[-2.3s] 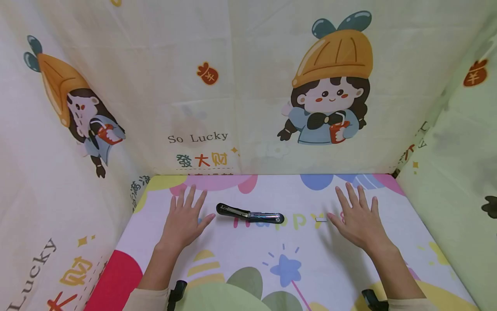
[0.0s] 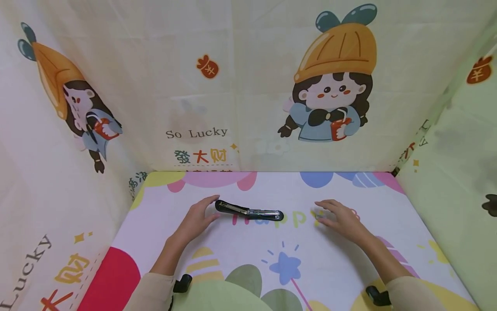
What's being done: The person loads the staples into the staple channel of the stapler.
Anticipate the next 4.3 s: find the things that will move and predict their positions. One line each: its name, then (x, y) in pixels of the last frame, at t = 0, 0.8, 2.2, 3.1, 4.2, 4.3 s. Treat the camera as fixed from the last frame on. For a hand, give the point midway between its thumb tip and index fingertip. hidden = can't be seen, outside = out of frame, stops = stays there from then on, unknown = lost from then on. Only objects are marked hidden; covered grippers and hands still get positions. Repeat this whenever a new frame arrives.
silver strip of staples: (320, 217) (320, 217) (308, 213) (268, 208) (258, 211) (258, 211)
right hand: (319, 214) (320, 217) (308, 216) (266, 212) (257, 215) (257, 215)

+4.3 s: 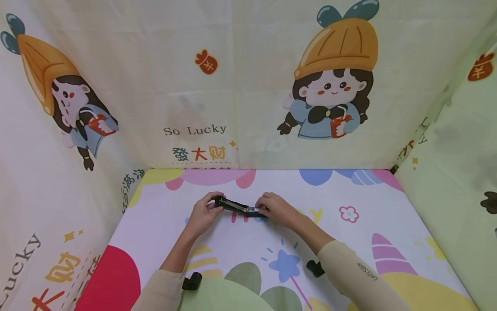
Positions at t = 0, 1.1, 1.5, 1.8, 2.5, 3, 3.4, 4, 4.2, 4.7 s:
right hand: (256, 213) (256, 213) (256, 213) (256, 213) (256, 213) (256, 214) (257, 214) (264, 215) (267, 215) (270, 216)

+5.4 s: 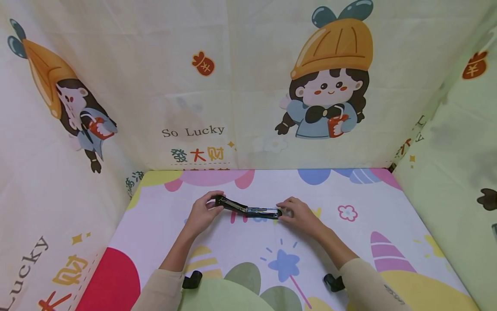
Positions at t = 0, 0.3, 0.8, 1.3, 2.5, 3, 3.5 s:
black stapler: (248, 211) (248, 211) (252, 210) (258, 209) (266, 211) stops
left hand: (222, 203) (222, 201) (233, 198) (248, 198) (273, 208) (267, 210) (268, 212)

